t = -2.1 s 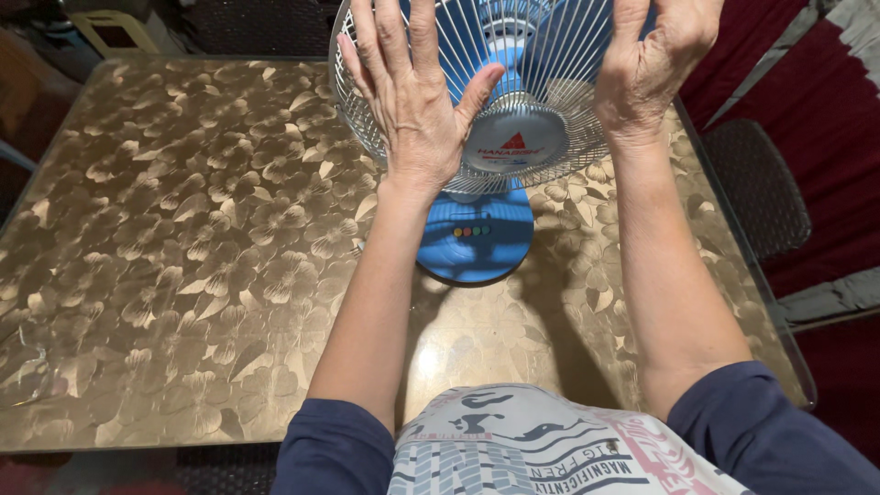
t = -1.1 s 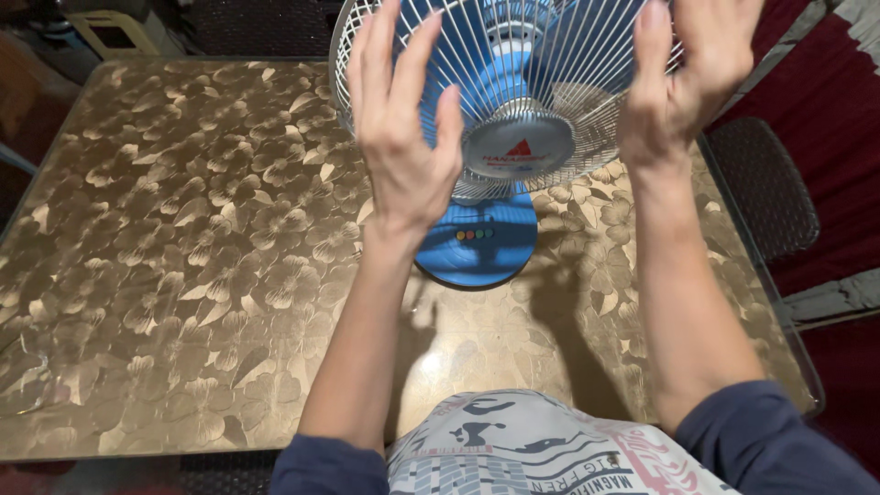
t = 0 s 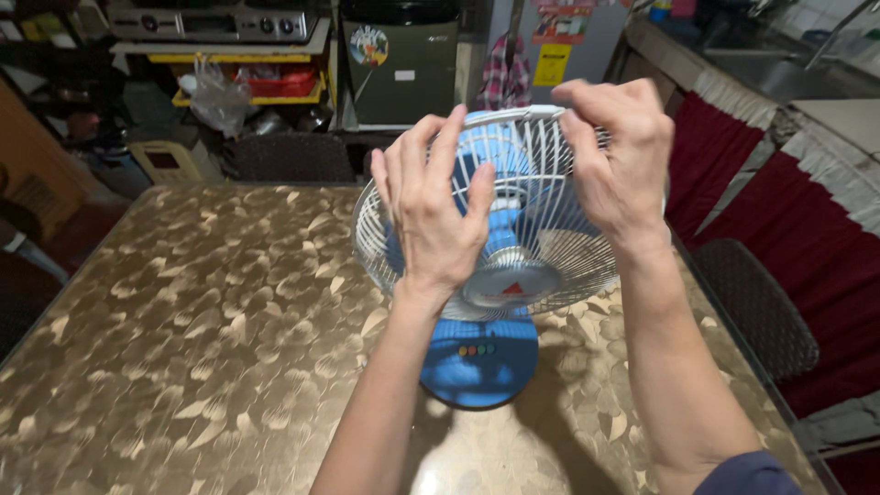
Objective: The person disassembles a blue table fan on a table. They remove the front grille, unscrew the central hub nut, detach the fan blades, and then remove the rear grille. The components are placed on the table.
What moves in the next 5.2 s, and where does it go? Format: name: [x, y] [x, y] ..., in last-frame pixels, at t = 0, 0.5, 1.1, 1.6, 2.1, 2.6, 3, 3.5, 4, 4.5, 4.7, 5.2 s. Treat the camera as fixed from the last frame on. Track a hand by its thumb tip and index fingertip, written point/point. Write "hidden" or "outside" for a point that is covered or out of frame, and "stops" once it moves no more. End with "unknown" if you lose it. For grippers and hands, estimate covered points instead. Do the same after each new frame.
white wire front fan grille: [509, 223] [510, 230] [514, 232] [516, 222] [510, 221] [506, 216] [503, 218] [504, 217] [463, 230] [515, 227] [535, 228] [529, 213]
blue table fan: [495, 261] [498, 270] [491, 275] [484, 271] [464, 267] [463, 263] [463, 262] [463, 259] [431, 272] [505, 267] [532, 266] [534, 255]
left hand: [489, 174]/[457, 114] [490, 180]/[455, 129] [356, 222]/[366, 219] [358, 253]/[368, 250] [352, 245]/[357, 258] [359, 230]/[362, 245] [359, 230]/[362, 238] [360, 238]/[360, 239] [331, 229]/[320, 207] [612, 260]/[635, 235] [690, 243]/[701, 224] [716, 189]/[714, 170]
right hand: [575, 118]/[568, 99] [543, 105]/[542, 98] [539, 114]/[546, 104] [533, 129]/[494, 115] [344, 226]/[348, 212] [338, 224]/[352, 218] [338, 227]/[353, 218] [343, 219]/[351, 210] [394, 220]/[389, 181] [668, 195]/[696, 158] [697, 217]/[712, 182] [699, 212]/[685, 215]

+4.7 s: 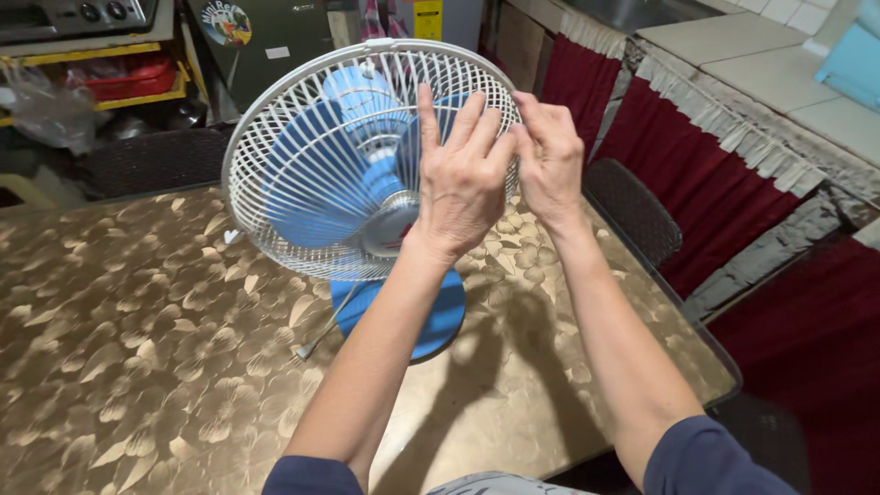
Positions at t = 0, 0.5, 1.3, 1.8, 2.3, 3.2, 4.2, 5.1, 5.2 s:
white wire front fan grille: [378, 168] [386, 160] [378, 162] [378, 163] [379, 159] [378, 164] [393, 163] stops
blue table fan: [385, 206] [402, 200] [394, 199] [392, 197] [393, 194] [389, 199] stops
left hand: [504, 151]/[507, 131] [535, 103]/[531, 87] [533, 104]/[522, 85] [534, 104]/[523, 90] [534, 99]/[521, 88] [537, 104]/[525, 89] [386, 270]/[352, 252] [377, 266]/[331, 246] [356, 261]/[236, 262]
right hand: [521, 130]/[524, 96] [539, 130]/[529, 136] [530, 112]/[507, 110] [535, 109]/[516, 104] [536, 124]/[524, 134] [542, 143]/[522, 141] [443, 231]/[414, 224] [412, 225]/[382, 222] [415, 223]/[389, 220]

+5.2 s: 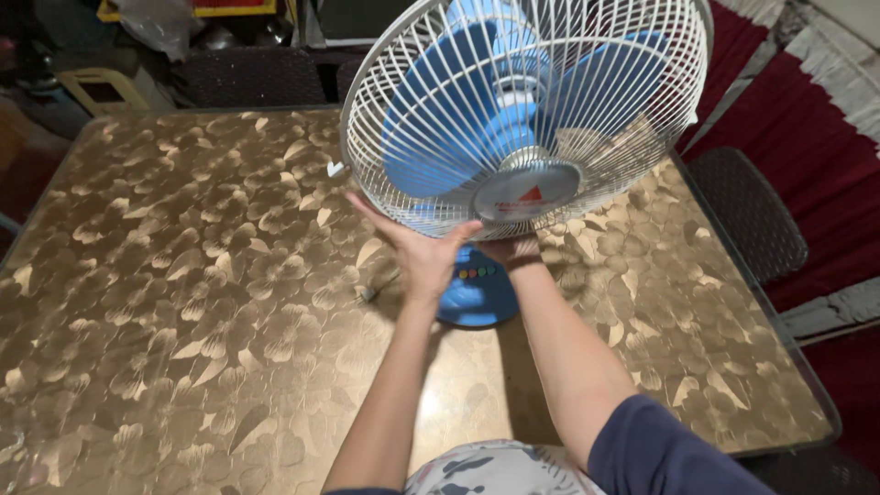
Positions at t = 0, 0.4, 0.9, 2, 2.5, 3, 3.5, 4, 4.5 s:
left hand: [474, 221]/[349, 200] [486, 173]/[333, 125] [534, 175]/[422, 93] [532, 176]/[424, 87] [533, 176]/[419, 90] [480, 165]/[332, 119] [356, 167]/[326, 165] [354, 161]/[319, 161] [344, 173]/[321, 169]
right hand: [517, 187]/[489, 179] [519, 180]/[497, 172] [519, 174]/[508, 164] [520, 197]/[491, 198] [504, 212]/[493, 204] [701, 153]/[658, 134] [683, 159]/[642, 149] [678, 158]/[642, 140] [700, 152]/[651, 134]

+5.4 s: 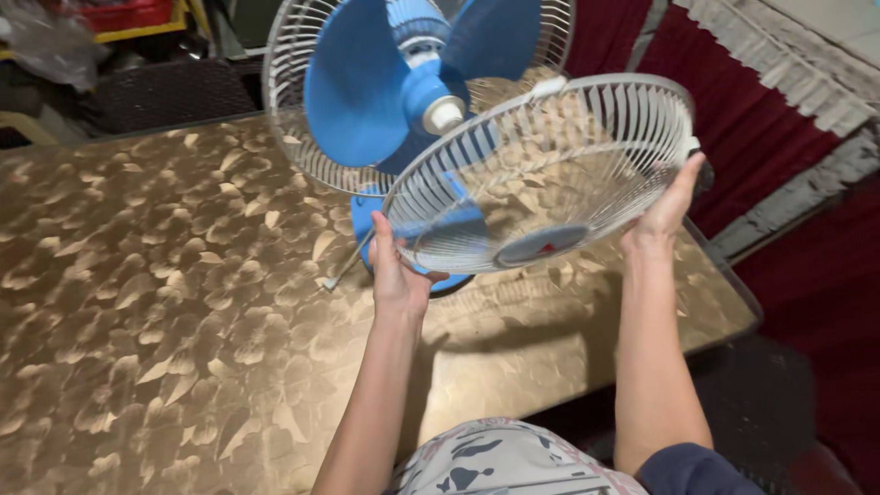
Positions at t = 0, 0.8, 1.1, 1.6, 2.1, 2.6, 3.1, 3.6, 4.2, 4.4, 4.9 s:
white wire front fan grille: [539, 182] [555, 241] [562, 232] [565, 227] [569, 229] [568, 237] stops
left hand: [368, 214]/[406, 204] [475, 268]/[460, 242] [503, 246]/[484, 218] [508, 236]/[470, 215] [548, 278]/[537, 269] [511, 235]/[517, 228] [384, 171]/[387, 152] [349, 127]/[332, 116] [371, 138]/[387, 128] [383, 128]/[393, 125] [388, 116]/[399, 120]
right hand: [705, 160]/[663, 144] [653, 213]/[664, 195] [558, 282]/[551, 254] [569, 280]/[548, 266] [568, 298]/[560, 280] [521, 233]/[512, 223] [459, 141]/[452, 142] [427, 106]/[441, 142] [421, 107]/[446, 126] [424, 103]/[436, 129] [419, 107]/[435, 128]

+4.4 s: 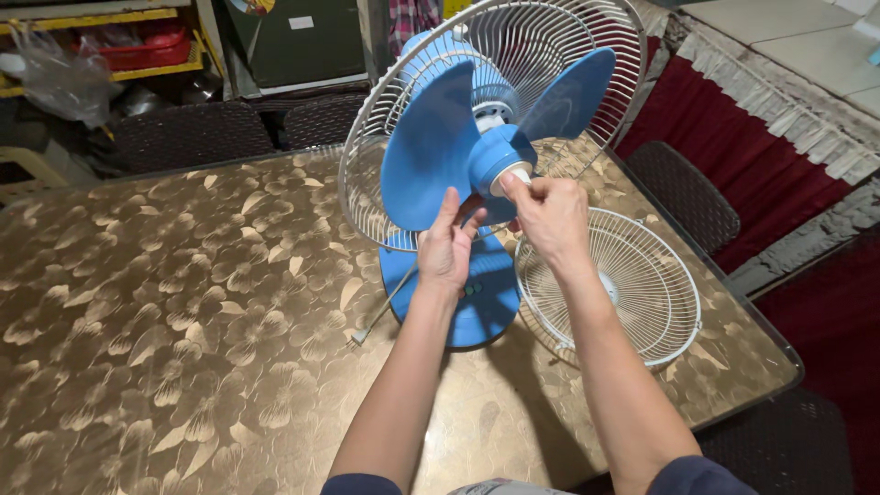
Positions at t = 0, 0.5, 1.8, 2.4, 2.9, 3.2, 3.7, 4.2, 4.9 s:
left hand: [451, 196]/[457, 190] [455, 183]/[463, 185] [460, 181]/[462, 182] [454, 174]/[452, 173] [456, 174]/[455, 172] [459, 181]/[457, 179] [462, 175]/[461, 175] [456, 183]/[459, 186] [453, 183]/[458, 189]
right hand: [505, 177]/[511, 200] [500, 181]/[511, 198] [507, 169]/[527, 182] [513, 174]/[512, 196] [503, 175]/[530, 185] [506, 163]/[527, 176] [540, 157]/[529, 186] [492, 194]/[526, 166] [498, 201]/[528, 177]

